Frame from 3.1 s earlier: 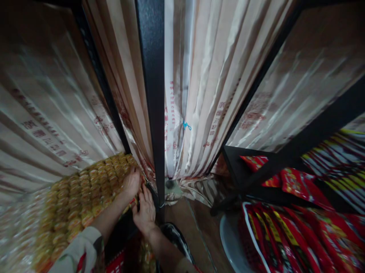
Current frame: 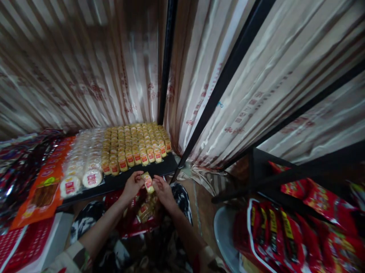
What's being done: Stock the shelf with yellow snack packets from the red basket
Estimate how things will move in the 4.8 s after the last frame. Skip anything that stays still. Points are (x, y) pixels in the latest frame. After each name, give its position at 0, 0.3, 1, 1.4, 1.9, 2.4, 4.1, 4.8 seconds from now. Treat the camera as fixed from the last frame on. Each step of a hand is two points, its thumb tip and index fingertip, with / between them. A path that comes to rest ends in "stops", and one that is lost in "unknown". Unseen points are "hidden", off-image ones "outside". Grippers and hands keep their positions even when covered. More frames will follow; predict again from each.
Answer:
yellow snack packet with red label: (148, 183) (144, 154) (169, 146) (171, 146) (170, 146) (170, 149) stops
left hand: (147, 179)/(143, 174) (149, 156)/(147, 150) (169, 146)/(170, 142) (170, 146)/(172, 142) (169, 147)/(171, 143) (169, 157)/(173, 154) unknown
right hand: (153, 182)/(152, 177) (162, 172)/(162, 163) (170, 161)/(171, 152) (169, 160)/(171, 150) (168, 160)/(169, 149) (168, 158)/(167, 151) unknown

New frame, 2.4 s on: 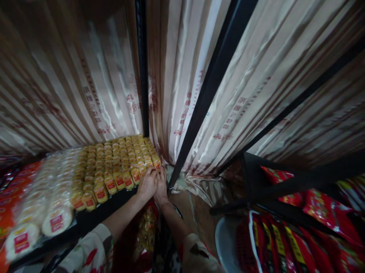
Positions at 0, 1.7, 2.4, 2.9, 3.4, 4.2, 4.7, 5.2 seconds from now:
yellow snack packet with red label: hidden hidden hidden (138, 213) (143, 201) (151, 168) stops

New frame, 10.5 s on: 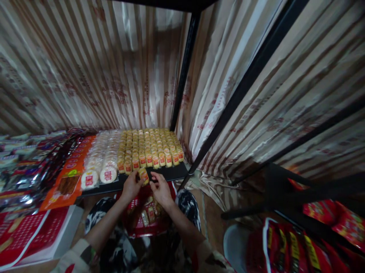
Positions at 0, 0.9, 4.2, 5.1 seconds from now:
yellow snack packet with red label: (144, 177) (144, 164) stops
left hand: (143, 178)/(141, 174) (143, 166)/(140, 159) (143, 201)/(145, 196) (146, 184)/(147, 179)
right hand: (152, 183)/(149, 173) (150, 176)/(145, 167) (151, 199)/(150, 197) (154, 181)/(153, 175)

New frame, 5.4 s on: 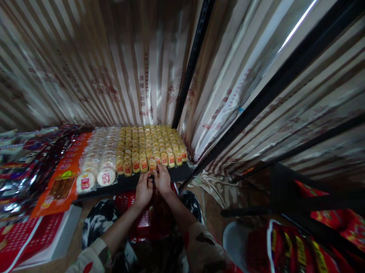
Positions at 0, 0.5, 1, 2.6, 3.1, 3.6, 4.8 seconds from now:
left hand: (149, 181)/(152, 173) (149, 179)/(151, 168) (150, 178)/(152, 167) (151, 210)/(152, 212) unknown

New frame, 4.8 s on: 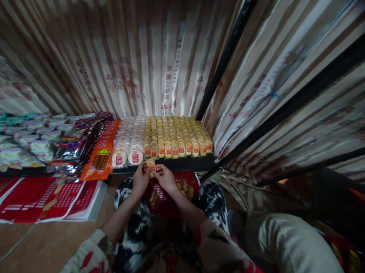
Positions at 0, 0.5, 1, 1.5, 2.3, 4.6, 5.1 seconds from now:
yellow snack packet with red label: (151, 168) (148, 157) stops
left hand: (149, 168)/(148, 162) (145, 166)/(148, 159) (147, 170)/(149, 159) (149, 166)/(149, 156) (148, 158)/(148, 151) unknown
right hand: (153, 171)/(154, 169) (150, 161)/(151, 158) (153, 161)/(151, 157) (156, 161)/(155, 154) (157, 160)/(155, 154) (171, 187)/(168, 187) (171, 187)/(170, 184)

